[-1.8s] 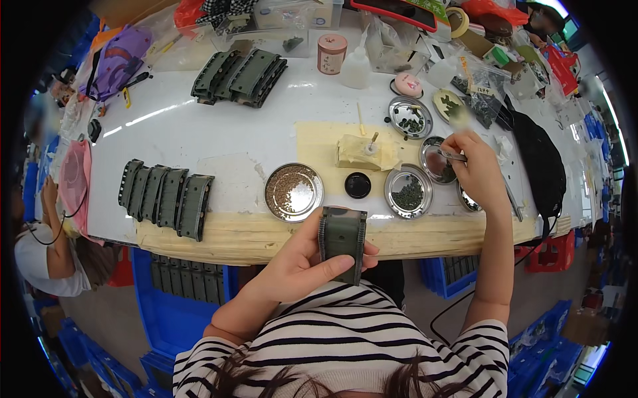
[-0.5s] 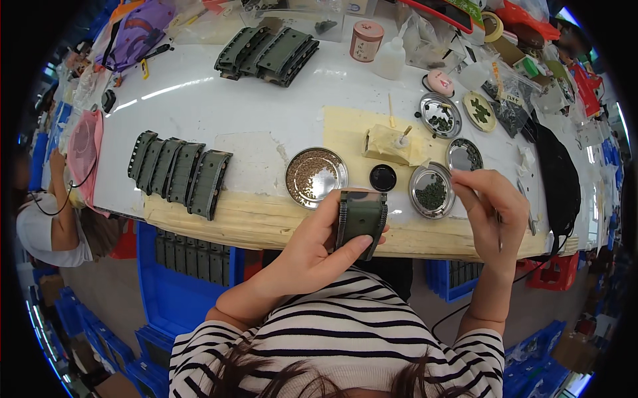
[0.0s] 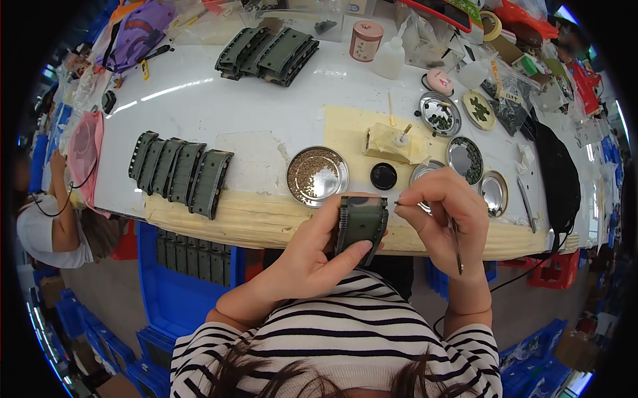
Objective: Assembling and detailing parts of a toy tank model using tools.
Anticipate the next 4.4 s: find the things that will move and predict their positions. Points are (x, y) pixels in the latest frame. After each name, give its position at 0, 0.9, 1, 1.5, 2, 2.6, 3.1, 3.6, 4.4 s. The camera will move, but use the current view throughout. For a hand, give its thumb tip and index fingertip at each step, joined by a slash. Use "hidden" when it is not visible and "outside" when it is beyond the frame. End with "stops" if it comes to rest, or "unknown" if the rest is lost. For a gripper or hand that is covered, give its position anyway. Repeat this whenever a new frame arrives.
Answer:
green camouflage toy tank hull: (360, 227) (364, 229) (366, 230) (365, 227) (366, 231) (348, 220) (344, 217) (345, 219) (365, 209)
metal tweezers: (456, 239) (421, 266) (419, 266) (431, 260) (418, 266) (506, 199) (500, 199) (504, 201) (419, 273)
left hand: (365, 247)/(371, 199) (364, 247)/(371, 201) (364, 247)/(371, 201) (366, 247)/(374, 199) (367, 249)/(372, 200) (356, 235)/(360, 185) (352, 233)/(354, 182) (359, 235)/(368, 218) (366, 216)/(379, 224)
right hand: (401, 210)/(407, 199) (397, 219)/(399, 200) (395, 218)/(398, 200) (396, 215)/(400, 202) (392, 217)/(398, 202) (494, 197)/(494, 185) (493, 201)/(492, 191) (500, 192)/(501, 187) (388, 231)/(391, 216)

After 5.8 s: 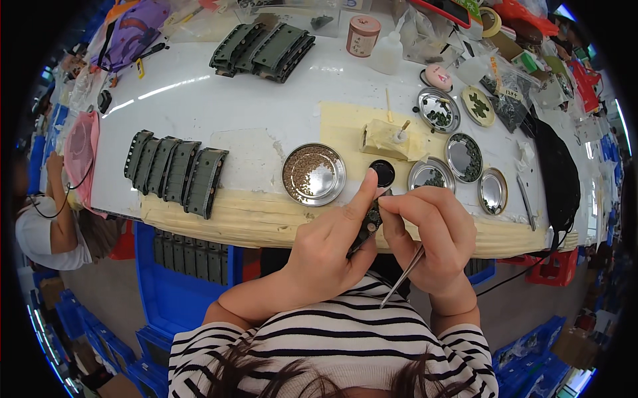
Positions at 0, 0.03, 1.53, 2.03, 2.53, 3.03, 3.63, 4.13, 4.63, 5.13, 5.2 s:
green camouflage toy tank hull: (369, 223) (369, 223) (359, 215) (362, 226) (362, 229) (353, 227) (345, 211) (351, 220) (352, 215) (353, 211) (354, 205)
metal tweezers: (404, 275) (404, 275) (465, 250) (448, 263) (437, 276) (464, 267) (431, 150) (481, 206) (474, 200) (474, 179) (463, 170)
thin glue applicator needle: (404, 128) (404, 128) (404, 128) (404, 128) (404, 128) (404, 128) (405, 129) (406, 169) (400, 166) (419, 135) (416, 131)
left hand: (364, 230)/(372, 169) (364, 230)/(372, 170) (356, 222)/(375, 182) (330, 199)/(384, 197) (332, 205)/(386, 198) (317, 202)/(377, 197) (319, 169)/(362, 186) (327, 174)/(379, 185) unknown
right hand: (388, 215)/(394, 196) (389, 215)/(394, 196) (422, 203)/(432, 187) (407, 221)/(409, 200) (396, 234)/(398, 208) (426, 217)/(430, 193) (411, 134)/(412, 123) (426, 163)/(422, 153) (417, 164)/(410, 155) (431, 136)/(433, 133) (429, 131)/(432, 129)

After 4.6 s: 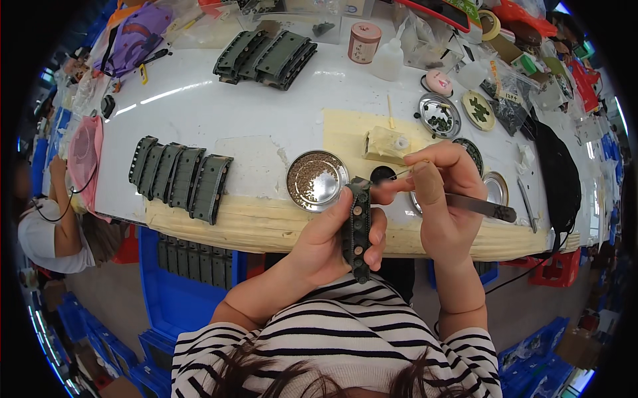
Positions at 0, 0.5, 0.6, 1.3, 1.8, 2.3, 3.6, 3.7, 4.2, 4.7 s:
green camouflage toy tank hull: (355, 221) (356, 217) (356, 211) (353, 218) (354, 218) (368, 204) (237, 192) (234, 186) (217, 168) (217, 168)
metal tweezers: (474, 205) (474, 184) (463, 175) (464, 231) (465, 228) (456, 171) (502, 234) (503, 234) (503, 238) (495, 243)
thin glue applicator needle: (401, 173) (419, 142) (416, 137) (402, 194) (401, 192) (416, 137) (402, 135) stops
right hand: (417, 171)/(411, 161) (431, 142)/(433, 140) (429, 137)/(433, 135) (419, 185)/(415, 176) (417, 182)/(414, 178) (428, 134)/(432, 129) (473, 184)/(475, 174) (474, 187)/(476, 176) (478, 192)/(480, 183) (466, 203)/(468, 194)

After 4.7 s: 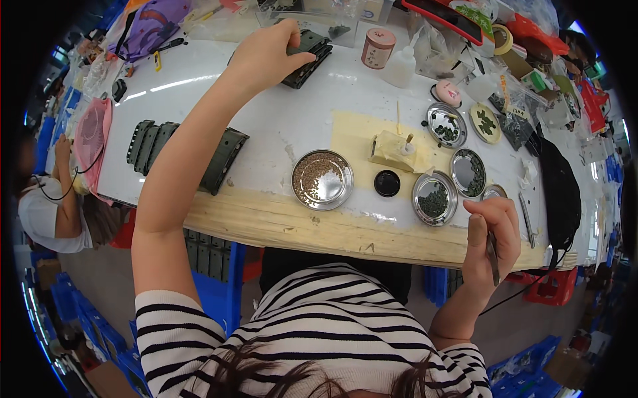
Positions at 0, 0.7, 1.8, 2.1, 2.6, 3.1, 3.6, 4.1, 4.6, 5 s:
green camouflage toy tank hull: (304, 52) (356, 234) (343, 212) (345, 215) (368, 227) (367, 226) (368, 224) (368, 224) (328, 201) (323, 207)
metal tweezers: (492, 254) (424, 285) (479, 200) (477, 197) (423, 272) (431, 266) (437, 246) (436, 246) (448, 209) (440, 205)
left hand: (307, 56)/(283, 46) (334, 294)/(333, 169) (346, 218)/(338, 163) (339, 218)/(353, 199) (356, 202)/(376, 222) (355, 201)/(366, 226) (352, 198)/(371, 224) (354, 199)/(372, 224) (340, 218)/(327, 155) (328, 211)/(335, 166)
right hand: (466, 212)/(470, 204) (361, 273)/(388, 209) (455, 187)/(452, 184) (454, 185)/(450, 183) (385, 269)/(390, 240) (389, 262)/(389, 233) (405, 244)/(388, 222) (392, 246)/(387, 221) (421, 194)/(413, 190) (409, 190)/(406, 185)

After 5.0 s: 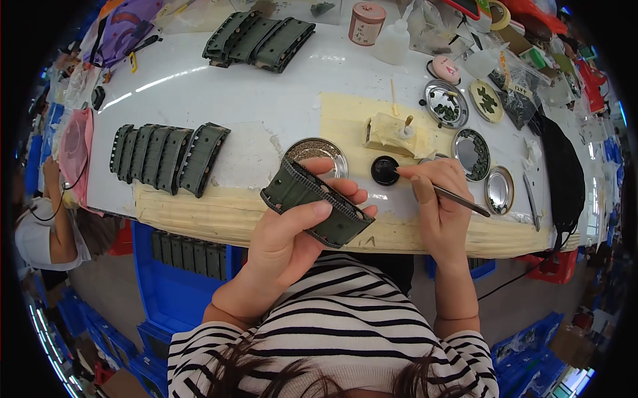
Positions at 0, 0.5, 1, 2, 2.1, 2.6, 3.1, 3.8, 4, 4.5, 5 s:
green camouflage toy tank hull: (316, 204) (304, 195) (308, 193) (315, 192) (315, 193) (315, 193) (317, 195) (320, 196) stops
metal tweezers: (446, 193) (442, 196) (463, 231) (446, 229) (443, 233) (437, 241) (435, 259) (430, 268) stops
left hand: (322, 208)/(327, 155) (302, 191)/(304, 152) (302, 190)/(303, 150) (312, 187)/(315, 153) (312, 187)/(316, 153) (312, 188)/(310, 152) (315, 194)/(312, 150) (313, 195)/(317, 150) (315, 198)/(319, 151) (319, 196)/(323, 149) (318, 193)/(324, 148)
right hand: (411, 177)/(407, 172) (407, 179)/(406, 172) (428, 220)/(415, 201) (405, 226)/(390, 209) (402, 227)/(389, 210) (396, 230)/(385, 213) (394, 243)/(387, 227) (393, 248)/(386, 234) (393, 248)/(386, 236) (403, 280)/(394, 236) (393, 278)/(390, 231)

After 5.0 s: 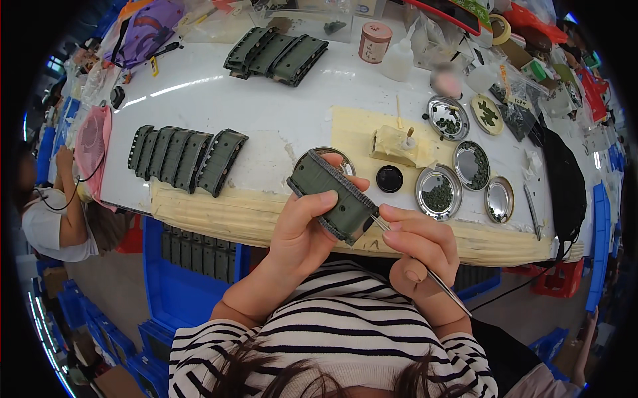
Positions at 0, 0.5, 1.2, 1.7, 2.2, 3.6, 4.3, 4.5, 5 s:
green camouflage toy tank hull: (333, 198) (334, 199) (334, 200) (331, 196) (328, 192) (322, 191) (262, 170) (258, 170) (259, 178)
metal tweezers: (424, 267) (423, 269) (420, 270) (427, 264) (411, 279) (418, 278) (366, 186) (359, 185) (357, 187)
left hand: (327, 196)/(333, 157) (325, 197)/(330, 160) (327, 199)/(327, 161) (300, 171)/(330, 149) (279, 159)/(334, 173) (270, 157)/(321, 158) (254, 165)/(250, 138) (252, 166)/(238, 134) (234, 163)/(253, 154)
right hand: (392, 272)/(390, 229) (397, 262)/(388, 229) (397, 260)/(389, 229) (410, 285)/(392, 236) (366, 302)/(367, 241) (372, 267)/(373, 231) (330, 186)/(332, 177) (325, 185)/(328, 176) (323, 185)/(326, 175)

